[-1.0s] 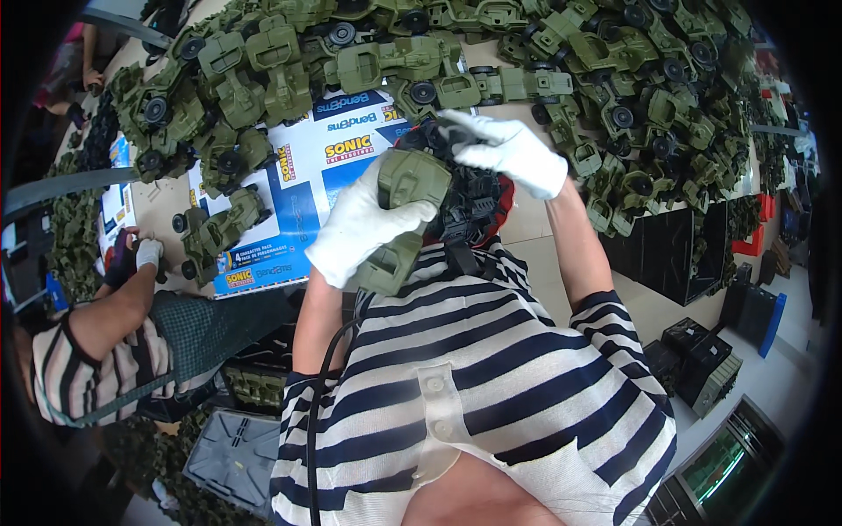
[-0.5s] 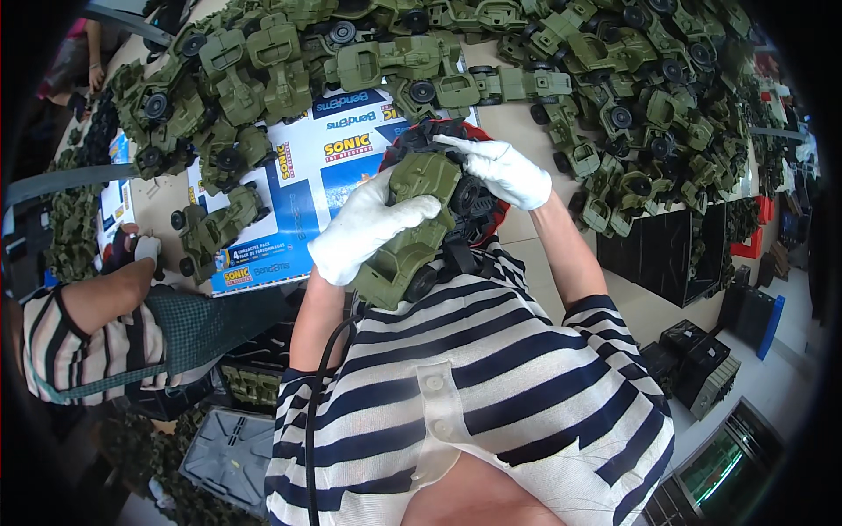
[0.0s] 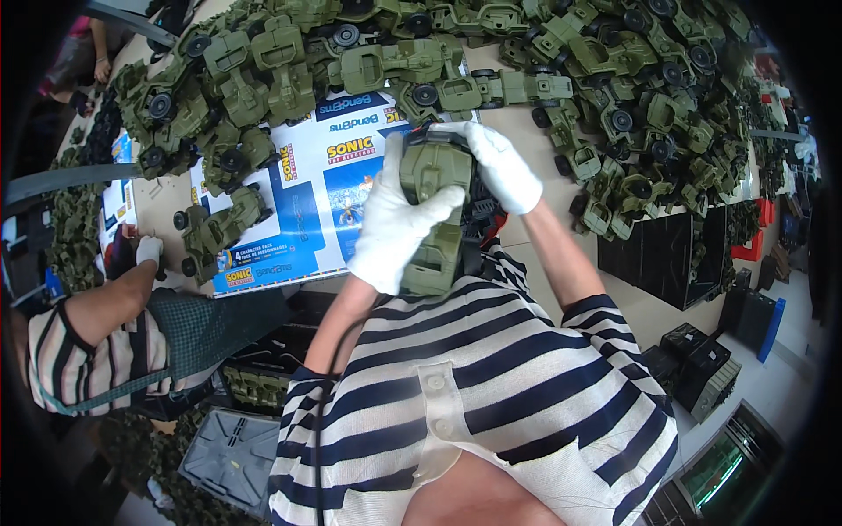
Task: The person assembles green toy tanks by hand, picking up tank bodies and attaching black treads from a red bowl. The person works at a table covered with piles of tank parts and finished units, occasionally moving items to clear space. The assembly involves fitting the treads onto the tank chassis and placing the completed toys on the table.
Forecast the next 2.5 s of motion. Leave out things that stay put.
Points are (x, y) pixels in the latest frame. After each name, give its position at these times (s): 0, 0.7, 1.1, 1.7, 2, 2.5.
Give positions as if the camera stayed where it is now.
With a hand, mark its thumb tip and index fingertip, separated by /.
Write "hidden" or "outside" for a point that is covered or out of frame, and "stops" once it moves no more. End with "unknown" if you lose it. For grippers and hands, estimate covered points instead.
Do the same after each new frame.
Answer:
green toy vehicle: (433, 217) (422, 240) (727, 13) hidden hidden hidden
small black plastic part: (443, 135) (425, 164) hidden hidden hidden hidden
green toy vehicle: (284, 71) (284, 71) (278, 61) (334, 145) (317, 189) (312, 196)
small black plastic part: hidden hidden hidden (479, 148) (498, 140) (477, 139)
left hand: (452, 192)/(417, 139) (415, 172)/(409, 155) (313, 75)/(267, 72) (311, 168)/(310, 125) (297, 200)/(292, 173) (326, 189)/(310, 169)
right hand: (465, 133)/(434, 134) (424, 186)/(431, 154) unknown

